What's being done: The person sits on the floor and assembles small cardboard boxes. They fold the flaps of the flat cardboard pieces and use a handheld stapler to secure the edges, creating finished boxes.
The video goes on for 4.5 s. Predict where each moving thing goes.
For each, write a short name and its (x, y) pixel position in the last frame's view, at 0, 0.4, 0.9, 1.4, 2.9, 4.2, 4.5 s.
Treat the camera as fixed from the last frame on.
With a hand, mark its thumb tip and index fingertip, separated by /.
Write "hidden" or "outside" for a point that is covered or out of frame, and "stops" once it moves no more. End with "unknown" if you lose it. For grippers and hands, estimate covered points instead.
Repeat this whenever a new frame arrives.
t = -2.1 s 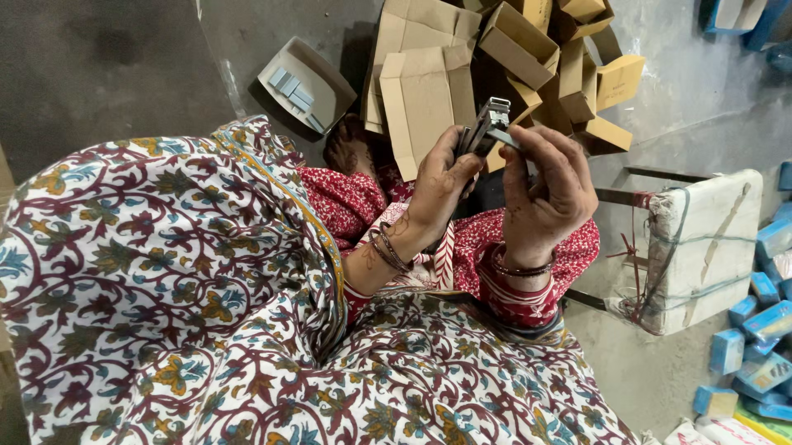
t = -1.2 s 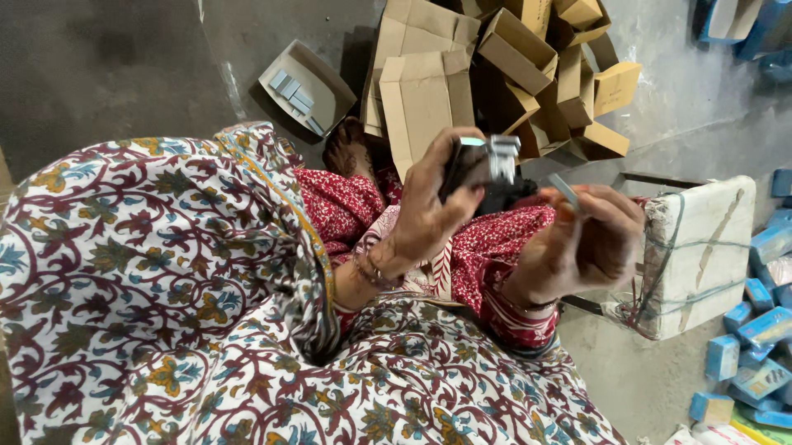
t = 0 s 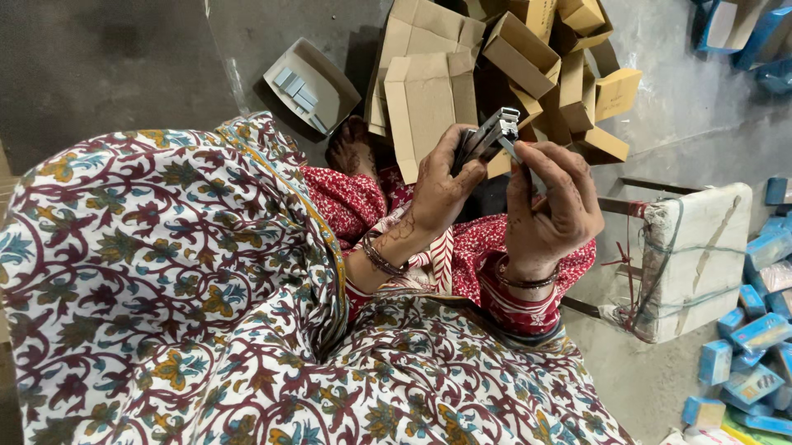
metal plier stapler: (484, 140) (483, 143) (469, 151) (455, 170) (368, 231) (404, 179) (440, 196)
left hand: (487, 160)/(483, 142) (486, 165)/(485, 141) (469, 171)/(474, 144) (451, 187)/(460, 155) (313, 212)/(370, 257) (410, 143)/(417, 129) (433, 171)/(443, 139)
right hand: (513, 156)/(526, 145) (506, 146)/(516, 128) (490, 155)/(503, 116) (472, 166)/(502, 126) (381, 236)/(408, 185) (379, 219)/(421, 169) (411, 227)/(409, 187)

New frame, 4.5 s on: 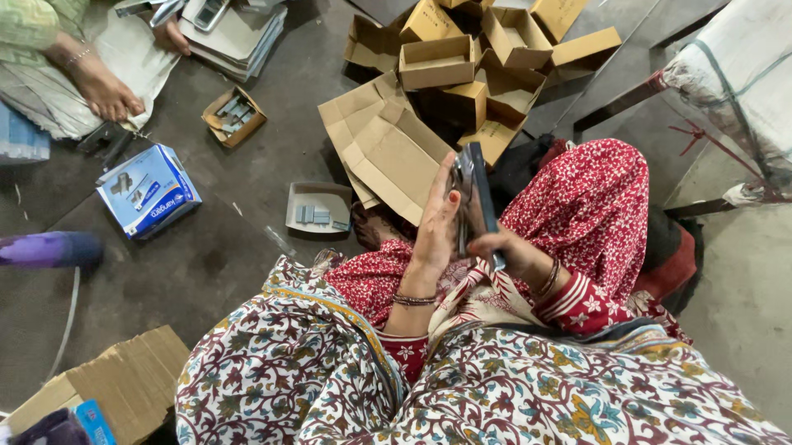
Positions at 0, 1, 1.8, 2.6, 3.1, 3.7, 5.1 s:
metal plier stapler: (475, 204) (466, 162) hidden (398, 152) (398, 152) (409, 148) (492, 236)
small brown cardboard box blank: (396, 155) (379, 167) (419, 168) (454, 223) (454, 222) (387, 211) (432, 220)
left hand: (449, 192)/(444, 159) (370, 194)/(350, 179) (390, 184)/(389, 177) (419, 197)/(415, 173) (417, 205)/(439, 162) (344, 208)/(360, 164) (459, 259)/(454, 204)
right hand: (472, 245)/(454, 211) (459, 203)/(444, 175) (485, 116)/(455, 109) (450, 197)/(455, 157) (449, 175)/(457, 167) (426, 179)/(425, 135) (526, 293)/(487, 263)

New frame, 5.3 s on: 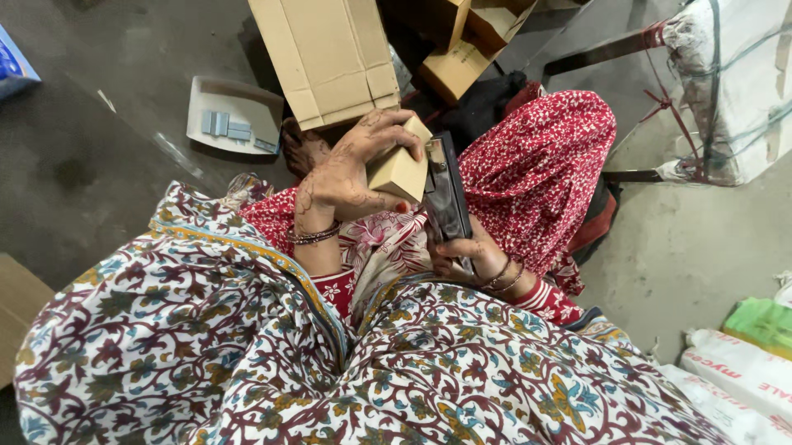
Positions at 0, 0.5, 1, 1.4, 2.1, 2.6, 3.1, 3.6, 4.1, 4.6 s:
metal plier stapler: (447, 192) (445, 220) (438, 187) (409, 154) (344, 80) (344, 80) (344, 80) (344, 80) (344, 80) (384, 95)
small brown cardboard box blank: (396, 167) (407, 168) (397, 124) (383, 57) (454, 110) (473, 154) (458, 147) (447, 153) (403, 139) (347, 139)
left hand: (409, 213)/(416, 155) (424, 203)/(428, 149) (429, 160)/(409, 96) (373, 135)/(270, 35) (429, 131)/(404, 49) (437, 137)/(459, 81) (419, 130)/(444, 70) (435, 127)/(438, 78) (350, 93)/(396, 83) (316, 138)/(337, 92)
right hand: (442, 250)/(428, 230) (468, 278)/(439, 244) (450, 230)/(430, 194) (405, 84)/(409, 64) (505, 101)/(502, 93) (506, 104)/(483, 81) (502, 106)/(492, 70) (458, 113)/(462, 98) (444, 57)/(431, 47) (391, 132)/(390, 106)

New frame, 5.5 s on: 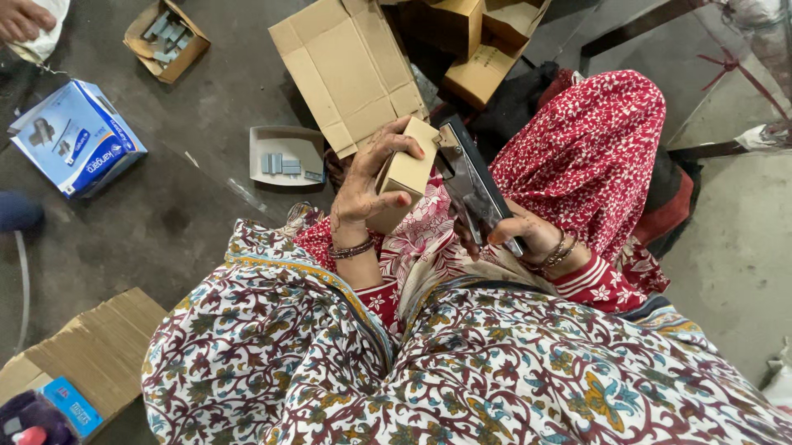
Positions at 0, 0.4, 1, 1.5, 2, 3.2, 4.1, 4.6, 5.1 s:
metal plier stapler: (473, 183) (467, 198) (459, 225) (494, 197) (427, 93) (408, 77) (375, 65) (375, 65) (382, 72)
small brown cardboard box blank: (402, 173) (402, 175) (401, 180) (466, 86) (496, 58) stops
small brown cardboard box blank: (346, 72) (346, 72) (346, 72) (346, 72) (350, 66) (309, 61) (434, 167) (432, 176) (377, 160)
left hand: (410, 205)/(417, 153) (425, 204)/(424, 156) (428, 208)/(429, 163) (447, 142)/(416, 88) (376, 121)/(325, 89) (301, 138)/(246, 118) (384, 123)/(410, 118) (392, 133)/(376, 89) (306, 146)/(338, 99)
right hand: (497, 240)/(458, 214) (481, 259)/(455, 236) (460, 273)/(452, 262) (487, 233)/(468, 211) (418, 140)/(423, 103) (383, 81)/(395, 42) (461, 120)/(444, 107) (419, 116)/(430, 104) (397, 60)/(394, 46)

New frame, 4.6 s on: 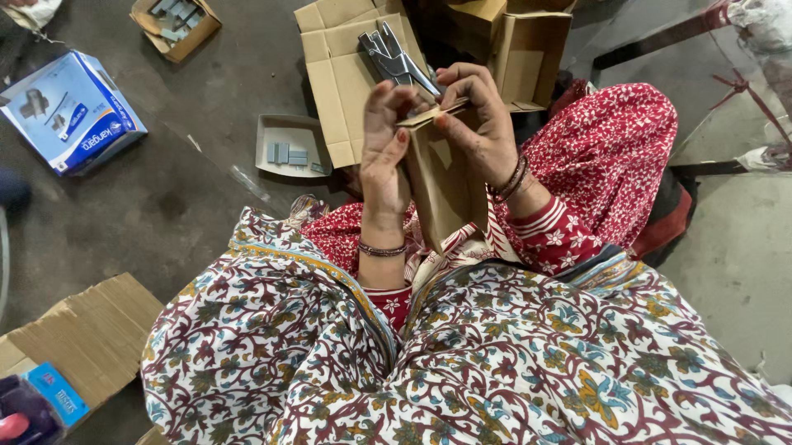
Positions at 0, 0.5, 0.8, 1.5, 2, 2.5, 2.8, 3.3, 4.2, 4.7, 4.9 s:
metal plier stapler: (396, 62) (396, 68) (402, 72) (482, 180) (470, 179) (469, 198) (475, 216) (468, 213) (389, 67) stops
small brown cardboard box blank: (445, 176) (388, 156) (378, 155) (404, 152) (413, 157) (414, 165) (417, 170) (419, 167) (425, 67) (456, 104) (465, 129)
left hand: (406, 131)/(391, 85) (316, 138)/(351, 92) (317, 148)/(339, 102) (410, 196)/(410, 138) (428, 206)/(421, 149) (435, 195)/(428, 143) (436, 204)/(433, 151) (439, 203)/(440, 141) (409, 157)/(321, 81) (331, 143)/(336, 71) (439, 140)/(434, 91)
right hand: (432, 115)/(444, 104) (411, 57)/(407, 44) (412, 121)/(431, 54) (514, 235)/(453, 207) (486, 237)/(450, 216) (486, 257)/(453, 216) (500, 273)/(462, 244) (465, 265)/(466, 257) (515, 32)/(472, 36) (521, 76)/(514, 60) (503, 110)/(496, 94)

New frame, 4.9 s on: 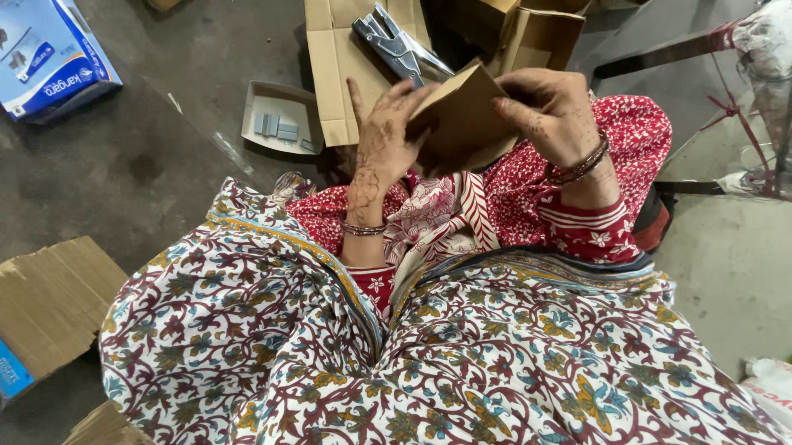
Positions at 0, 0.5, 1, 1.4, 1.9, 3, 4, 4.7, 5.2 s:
metal plier stapler: (396, 47) (396, 47) (396, 47) (396, 47) (396, 47) (450, 79) (483, 160) (464, 171) (473, 195)
small brown cardboard box blank: (464, 121) (460, 131) (441, 126) (436, 144) (453, 147) (376, 125) (413, 137) (415, 144) (420, 142)
left hand: (434, 130)/(435, 79) (420, 137)/(442, 91) (416, 129)/(415, 81) (421, 140)/(413, 74) (405, 99)/(441, 90) (306, 110)/(342, 68) (420, 176)/(424, 117) (436, 173)/(432, 117) (432, 176)/(440, 124)
right hand: (503, 106)/(498, 90) (554, 62)/(499, 53) (463, 101)/(446, 86) (432, 131)/(447, 107) (443, 88)/(444, 79) (483, 97)/(445, 102) (511, 215)/(461, 189) (461, 225)/(442, 206) (491, 253)/(455, 209)

